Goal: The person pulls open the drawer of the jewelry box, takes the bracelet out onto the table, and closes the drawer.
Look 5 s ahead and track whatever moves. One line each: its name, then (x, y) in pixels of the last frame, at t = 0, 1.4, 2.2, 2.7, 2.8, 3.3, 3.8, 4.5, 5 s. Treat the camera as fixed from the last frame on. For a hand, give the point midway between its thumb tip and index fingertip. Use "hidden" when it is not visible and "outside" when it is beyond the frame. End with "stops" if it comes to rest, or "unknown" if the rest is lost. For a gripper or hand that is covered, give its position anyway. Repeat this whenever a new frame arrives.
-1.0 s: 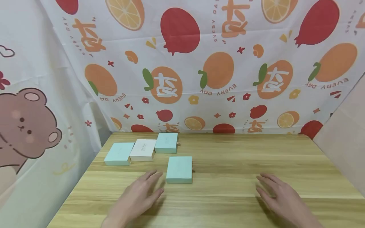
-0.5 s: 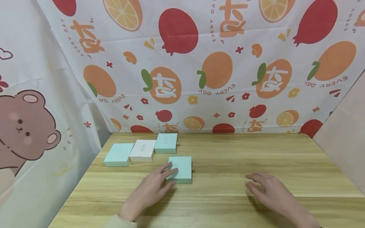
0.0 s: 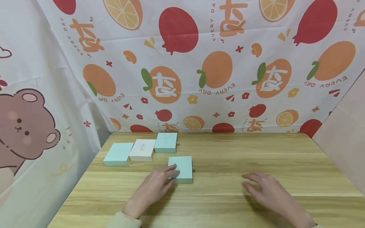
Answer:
mint green jewelry box with drawer: (180, 169) (194, 179) (197, 185) stops
left hand: (169, 178) (182, 184) (189, 190) stops
right hand: (233, 182) (207, 182) (200, 184) (201, 185) (202, 185) (202, 184) (202, 184) (205, 184) (207, 184)

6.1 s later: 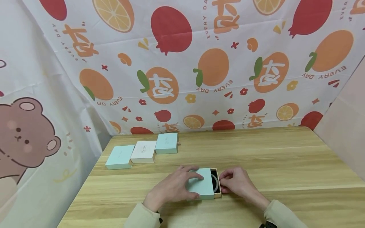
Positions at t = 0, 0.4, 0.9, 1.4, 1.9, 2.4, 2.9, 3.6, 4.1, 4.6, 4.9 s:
right hand: (211, 183) (212, 184) (214, 183) (218, 182) (219, 181) (219, 181) (220, 181) (222, 181) (216, 175) stops

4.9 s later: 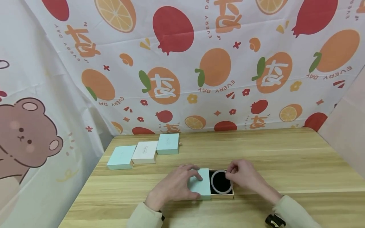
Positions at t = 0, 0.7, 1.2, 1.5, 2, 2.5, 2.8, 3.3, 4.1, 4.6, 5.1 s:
pale translucent bangle bracelet: (221, 182) (225, 182) (232, 175) (238, 170) (250, 165) (258, 160) (259, 159) (263, 154) (268, 148) stops
right hand: (218, 176) (221, 176) (230, 172) (237, 168) (249, 162) (256, 158) (257, 158) (261, 155) (267, 151) (266, 151) (265, 153)

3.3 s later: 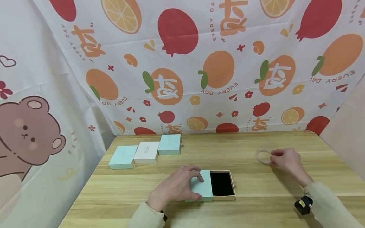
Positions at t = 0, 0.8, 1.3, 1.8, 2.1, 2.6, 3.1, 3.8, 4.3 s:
pale translucent bangle bracelet: (265, 156) (270, 150) stops
right hand: (263, 157) (269, 153) (268, 153) (267, 155) (266, 155) (262, 148) (231, 179) (224, 184) (225, 183)

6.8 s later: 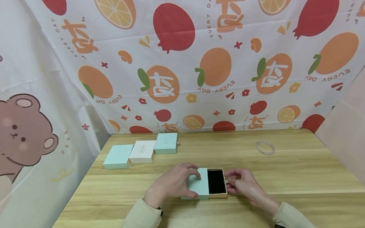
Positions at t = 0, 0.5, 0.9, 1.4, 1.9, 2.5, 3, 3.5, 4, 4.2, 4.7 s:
right hand: (218, 181) (215, 180) (212, 179) (212, 179) (211, 179) (209, 179) (208, 179) (206, 179) (205, 179) stops

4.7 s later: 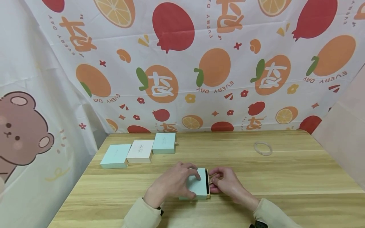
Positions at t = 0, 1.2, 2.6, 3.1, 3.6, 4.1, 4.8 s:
mint green jewelry box with drawer: (194, 184) (193, 183) (203, 173) (206, 171) (219, 158) (224, 154) (230, 151)
left hand: (188, 190) (188, 189) (194, 181) (197, 180) (209, 166) (214, 161) (220, 157)
right hand: (201, 179) (197, 179) (237, 180) (239, 182) (240, 181) (244, 181) (246, 183)

